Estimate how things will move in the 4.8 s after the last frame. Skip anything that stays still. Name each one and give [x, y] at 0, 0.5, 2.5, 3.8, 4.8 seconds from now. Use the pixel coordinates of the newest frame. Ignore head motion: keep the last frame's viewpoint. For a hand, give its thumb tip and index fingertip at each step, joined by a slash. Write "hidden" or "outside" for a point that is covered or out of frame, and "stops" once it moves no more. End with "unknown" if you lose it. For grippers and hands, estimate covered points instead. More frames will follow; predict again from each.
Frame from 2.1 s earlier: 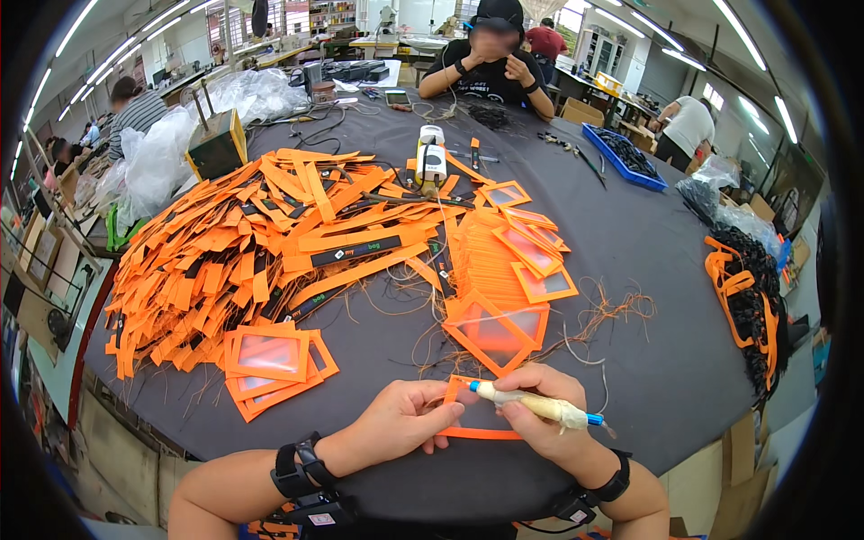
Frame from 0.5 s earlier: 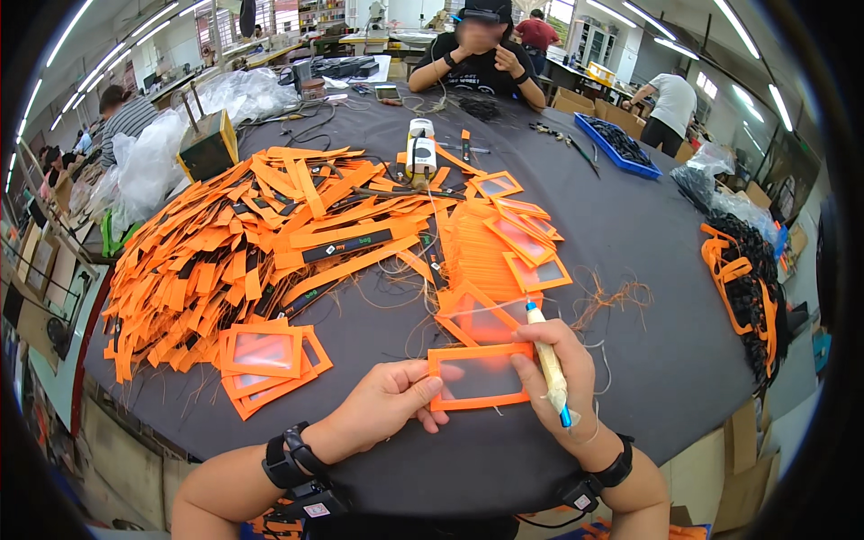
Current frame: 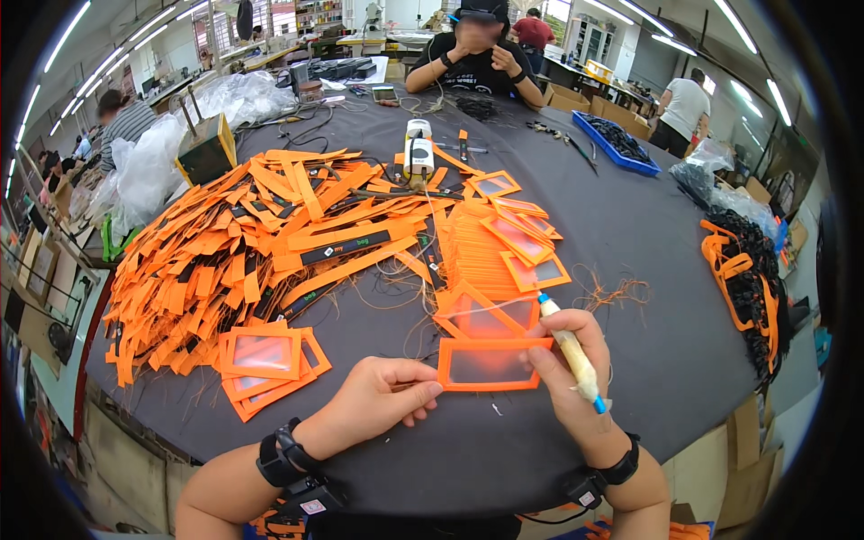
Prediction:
tape-wrapped blue heat pen: [574, 355] [519, 392] hidden [490, 407] [489, 406]
orange-bordered clear card holder: [491, 364] [450, 433] stops
left hand: [437, 389]/[440, 385] [397, 418]/[406, 407] [398, 408]/[403, 401] [399, 465]/[411, 430] [404, 461]/[410, 439]
right hand: [533, 350]/[542, 326] [487, 391]/[464, 384] unknown

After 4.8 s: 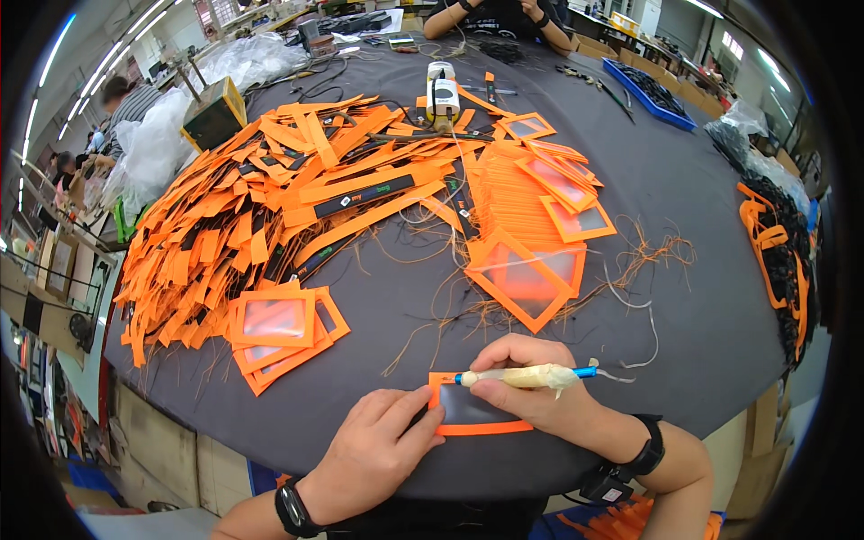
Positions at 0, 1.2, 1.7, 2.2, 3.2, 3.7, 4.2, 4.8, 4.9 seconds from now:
tape-wrapped blue heat pen: [527, 377] [526, 367] [525, 368] [525, 368] [526, 368] [610, 311] [613, 300] [687, 275] [695, 268]
orange-bordered clear card holder: [479, 405] [483, 395] [483, 396] [483, 396] [483, 396] [481, 393] [466, 388] [268, 315] [267, 315]
left hand: [429, 437]/[437, 412] [437, 420]/[435, 405] [437, 420]/[435, 405] [437, 421]/[435, 406] [437, 422]/[434, 407] [435, 426]/[437, 414] [406, 416]/[409, 407] [233, 356]/[230, 340] [287, 362]/[288, 342]
right hand: [476, 387]/[480, 372] [475, 376]/[481, 363] [473, 379]/[479, 365] [473, 378]/[479, 365] [474, 378]/[480, 364] [585, 292]/[574, 290] [585, 287]/[581, 299] [683, 246]/[673, 271] [691, 238]/[679, 259]

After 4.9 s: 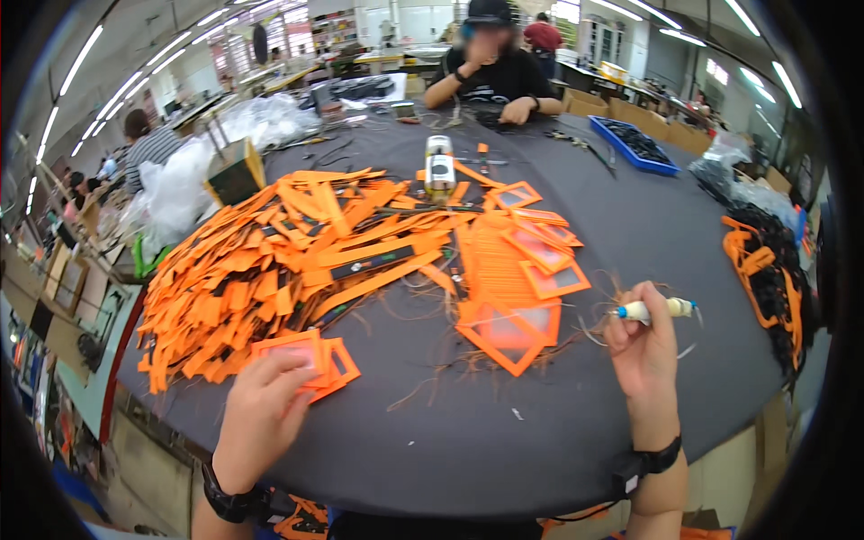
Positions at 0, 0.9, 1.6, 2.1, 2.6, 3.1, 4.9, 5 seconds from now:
tape-wrapped blue heat pen: [655, 309] [656, 307] [582, 362] [584, 363] [576, 374] [596, 336] [583, 348] [583, 348]
orange-bordered clear card holder: [502, 336] [493, 330] [485, 335] [479, 348] [483, 379] [464, 382] stops
left hand: [309, 394]/[311, 377] [468, 329]/[457, 319] [443, 349]/[453, 351] [443, 359]/[452, 350] [457, 400]/[462, 383] [448, 371]/[460, 375] stops
right hand: [650, 284]/[640, 304] [648, 281]/[640, 300] [537, 360]/[555, 326] [546, 353]/[566, 326] [528, 377]/[545, 342] [581, 328]/[555, 326] [553, 347]/[549, 342] [552, 347]/[547, 343]

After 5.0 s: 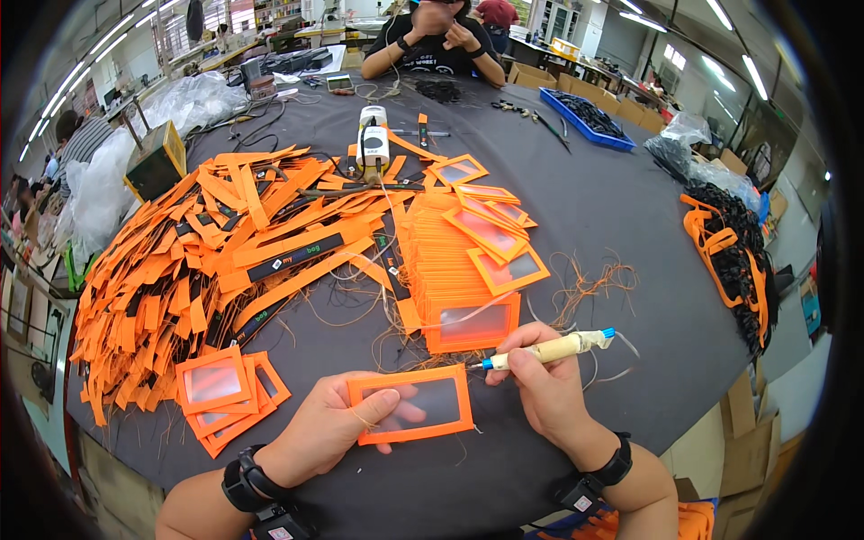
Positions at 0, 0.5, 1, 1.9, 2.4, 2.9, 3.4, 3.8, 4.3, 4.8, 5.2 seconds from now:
tape-wrapped blue heat pen: [548, 351] [557, 354] [566, 356] [534, 375] [530, 374] [536, 370] [526, 384] [524, 396] [513, 401] [511, 401] [527, 386]
orange-bordered clear card holder: [410, 405] [411, 404] [420, 407] [424, 431] [426, 433] [426, 434] [425, 453] stops
left hand: [393, 393]/[408, 390] [395, 393]/[410, 391] [411, 406]/[419, 396] [421, 409]/[428, 400] [421, 411]/[430, 404] [426, 411]/[433, 402] [429, 424]/[431, 410] [425, 405]/[436, 396] [420, 401]/[433, 395] [421, 401]/[430, 391] [382, 374]/[395, 364]

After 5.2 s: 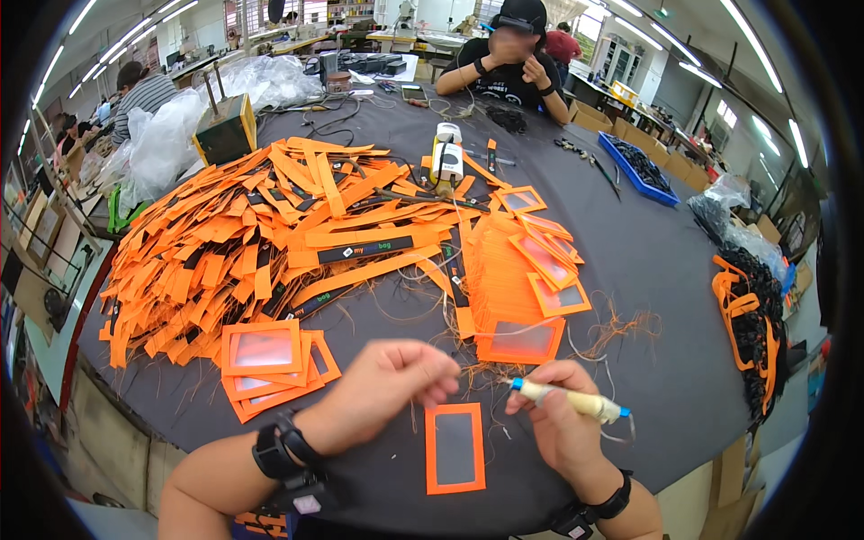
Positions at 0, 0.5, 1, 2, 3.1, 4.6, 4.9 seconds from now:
tape-wrapped blue heat pen: [568, 400] [570, 399] [529, 422] [521, 442] [511, 454] stops
orange-bordered clear card holder: [455, 448] [455, 448] [459, 461] [432, 482] hidden [435, 483] [435, 483]
left hand: [443, 369]/[453, 364] [415, 421]/[422, 410] [441, 518]/[429, 491] [423, 529]/[415, 482] unknown
right hand: [550, 393]/[534, 377] [552, 386]/[536, 385] [493, 419]/[494, 412] [484, 445]/[488, 439] [470, 461]/[476, 450] stops

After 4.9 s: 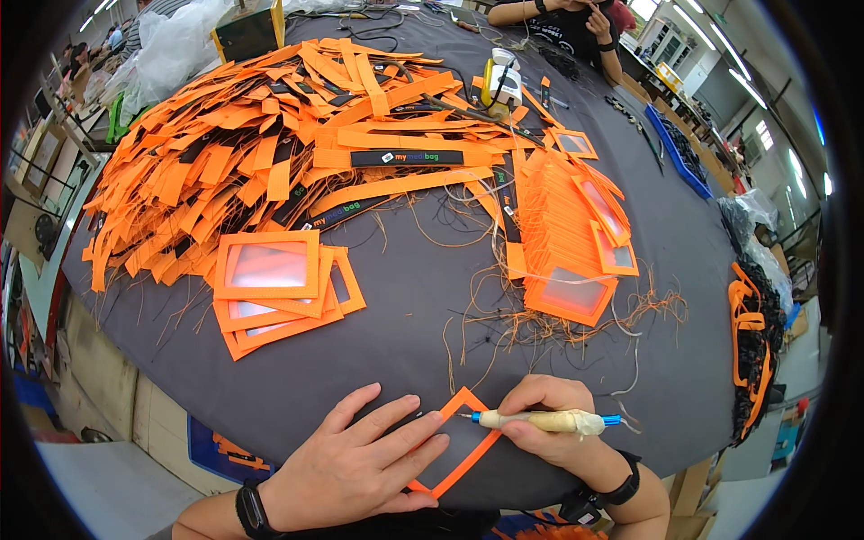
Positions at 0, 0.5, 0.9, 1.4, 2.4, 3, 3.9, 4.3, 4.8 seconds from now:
tape-wrapped blue heat pen: [544, 421] [543, 419] [556, 412] [607, 372] [603, 397] [555, 397] [618, 370] [572, 405] [558, 411]
orange-bordered clear card holder: [451, 444] [447, 444] [448, 442] [449, 436] [420, 401] [433, 394] [423, 406] stops
left hand: [433, 502]/[436, 448] [431, 501]/[436, 446] [433, 503]/[437, 445] [431, 484]/[441, 439] [418, 401]/[430, 360] [437, 397]/[472, 366] [466, 402]/[459, 395] stops
right hand: [500, 427]/[505, 413] [498, 425]/[503, 411] [514, 414]/[519, 398] [590, 355]/[581, 350] [569, 394]/[570, 361] [521, 401]/[533, 374] [613, 347]/[574, 343] [522, 408]/[522, 405] [507, 416]/[512, 406]

